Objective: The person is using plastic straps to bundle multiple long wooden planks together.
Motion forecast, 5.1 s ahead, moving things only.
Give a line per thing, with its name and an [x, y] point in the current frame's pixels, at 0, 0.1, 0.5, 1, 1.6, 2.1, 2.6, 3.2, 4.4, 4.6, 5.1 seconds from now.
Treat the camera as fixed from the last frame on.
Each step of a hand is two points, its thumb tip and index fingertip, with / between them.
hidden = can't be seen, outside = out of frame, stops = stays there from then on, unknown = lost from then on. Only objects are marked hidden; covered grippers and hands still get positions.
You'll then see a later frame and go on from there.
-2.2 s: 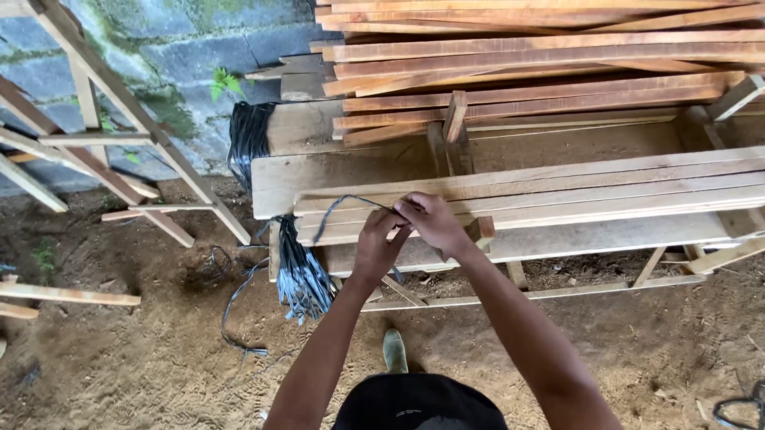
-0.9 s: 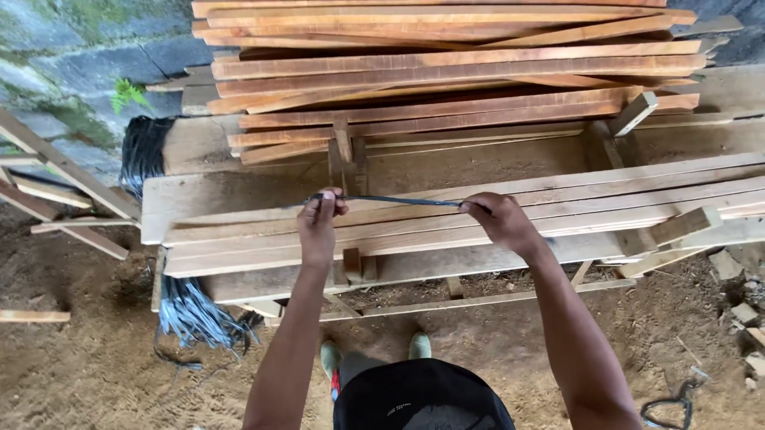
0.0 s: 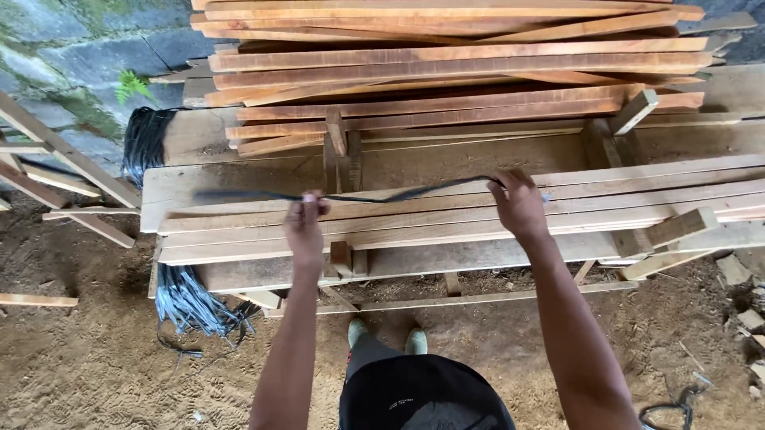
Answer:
black plastic strap: [388, 198] [394, 194] [401, 212] [409, 209] [430, 194] [449, 172] [446, 155] [437, 165] [404, 189] [403, 257] [420, 199]
left hand: [309, 196]/[318, 195] [337, 196]/[346, 194] [393, 210]/[398, 211] [376, 212]/[380, 210] [357, 205]/[365, 203] [331, 195]/[339, 195] [401, 248]/[406, 246] [389, 276]/[394, 273] [396, 269]/[394, 259] [402, 270]/[402, 267] [392, 259]/[393, 261]
right hand: [490, 186]/[488, 174] [468, 188]/[471, 165] [414, 218]/[410, 214] [442, 210]/[440, 208] [462, 193]/[460, 189] [458, 177]/[455, 170] [468, 151]/[465, 146] [447, 154]/[444, 151] [425, 190]/[430, 192] [418, 194]/[419, 197] [425, 219]/[419, 219]

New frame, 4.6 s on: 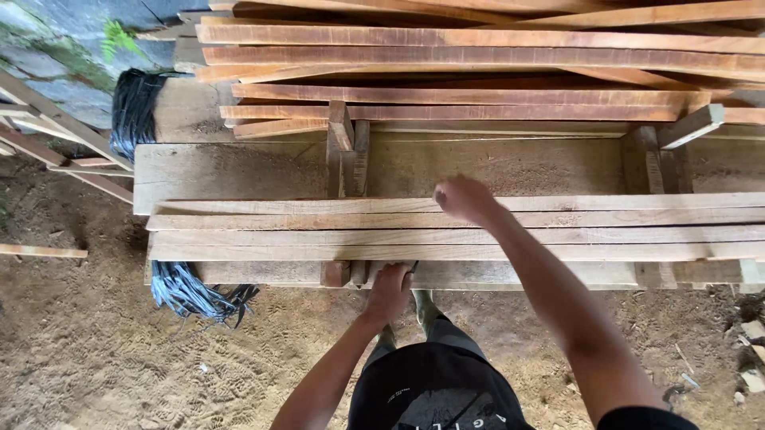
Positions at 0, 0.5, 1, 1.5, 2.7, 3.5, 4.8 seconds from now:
black plastic strap: [415, 265] [441, 212] [434, 234] [396, 224] [402, 199] [402, 209] [397, 218]
left hand: [412, 277]/[413, 273] [403, 274]/[404, 274] [376, 270]/[390, 275] [379, 183]/[388, 194] [408, 180]/[408, 176] [408, 187]/[412, 197] [404, 190]/[396, 194]
right hand: [438, 200]/[439, 201] [446, 240]/[438, 238] [439, 221]/[422, 206] [421, 189]/[414, 182] [414, 180]/[412, 171] [421, 173]/[417, 175] [415, 178]/[414, 173]

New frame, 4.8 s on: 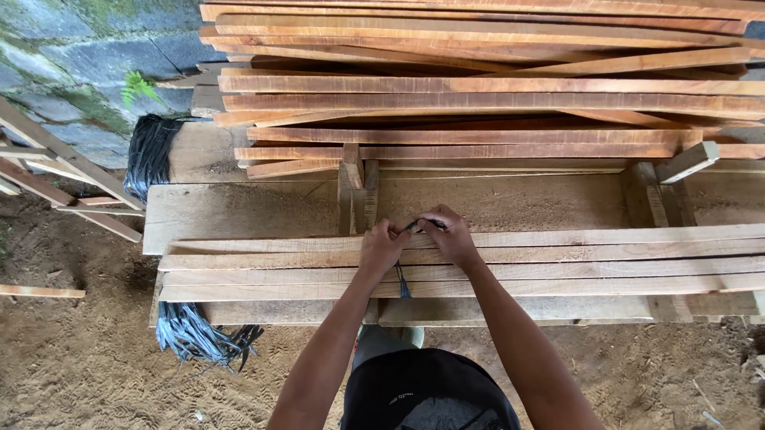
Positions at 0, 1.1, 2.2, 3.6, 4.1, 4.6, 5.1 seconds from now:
left hand: [408, 233]/[400, 236] [402, 224]/[405, 225] [411, 227]/[412, 223] [402, 218]/[396, 234] [393, 221]/[387, 242] [401, 220]/[397, 231] [397, 222]/[390, 225]
right hand: [418, 223]/[418, 218] [407, 239]/[415, 204] [413, 227]/[415, 215] [411, 218]/[411, 218] [412, 210]/[412, 210] [408, 223]/[403, 214] [407, 219]/[410, 219]

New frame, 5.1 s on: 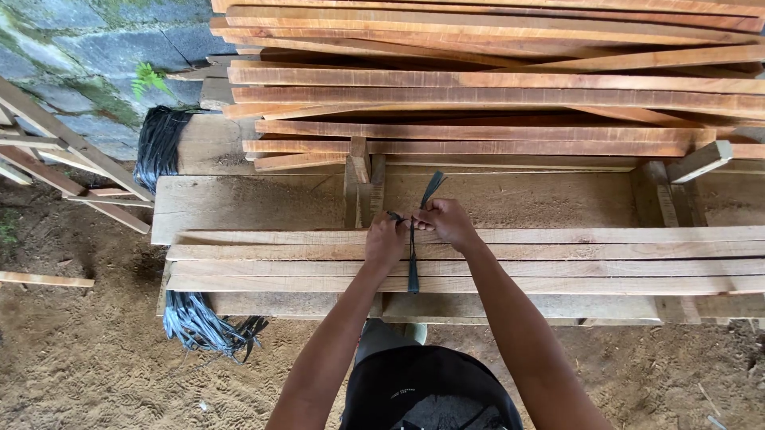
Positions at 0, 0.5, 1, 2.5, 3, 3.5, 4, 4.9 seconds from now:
black plastic strap: [412, 245] [417, 245] [411, 244] [412, 234] [406, 231] [399, 246] [402, 234] [401, 228]
left hand: [406, 218]/[399, 221] [412, 228]/[403, 240] [400, 208]/[401, 219] [398, 225]/[408, 225] [388, 222]/[399, 229] [381, 220]/[392, 232] [378, 210]/[390, 219] [395, 224]/[404, 235]
right hand: [417, 215]/[420, 215] [420, 213]/[423, 214] [415, 219]/[413, 216] [412, 213]/[419, 214] [407, 208]/[415, 209] [394, 204]/[391, 216] [402, 185]/[402, 197] [404, 176]/[403, 187]

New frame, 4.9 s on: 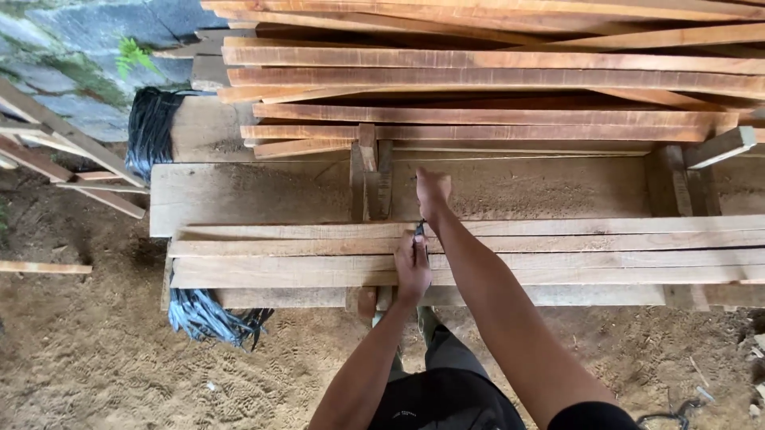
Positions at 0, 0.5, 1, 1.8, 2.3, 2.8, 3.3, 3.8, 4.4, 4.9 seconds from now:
black plastic strap: [420, 232] [418, 244] [422, 253] [423, 238] [423, 245] [425, 238] [424, 246] stops
left hand: [419, 234]/[428, 244] [412, 243]/[424, 255] [419, 255]/[432, 259] [418, 243]/[429, 252] [414, 245]/[427, 253] [425, 247]/[433, 257] [422, 249]/[433, 258] [417, 249]/[427, 261] [421, 249]/[434, 259] [427, 254]/[436, 261]
right hand: [419, 173]/[418, 184] [399, 193]/[403, 206] [408, 194]/[411, 209] [418, 171]/[417, 184] [437, 205]/[453, 217] [422, 181]/[422, 195] [405, 195]/[405, 204] [411, 187]/[411, 200] [396, 187]/[403, 202] [406, 184]/[410, 201]

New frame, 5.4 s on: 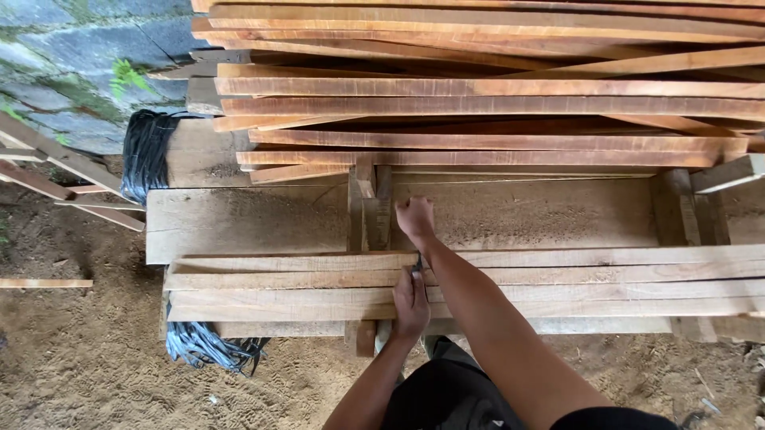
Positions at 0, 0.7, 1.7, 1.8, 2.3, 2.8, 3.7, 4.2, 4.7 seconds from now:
black plastic strap: [418, 263] [414, 256] [412, 261] [410, 264] [412, 266] [414, 266] [424, 278] stops
left hand: [414, 273]/[428, 279] [407, 263]/[419, 272] [403, 269]/[418, 280] [403, 272]/[418, 279] [406, 274]/[419, 285] [414, 276]/[423, 285] [412, 237]/[413, 228] [403, 224]/[412, 236] [410, 245]/[406, 261]
right hand: [401, 203]/[401, 217] [398, 192]/[402, 206] [396, 199]/[399, 215] [400, 200]/[400, 214] [398, 200]/[400, 215] [398, 203]/[401, 219] [439, 260]/[442, 266] [426, 278]/[419, 263] [426, 273]/[420, 258]

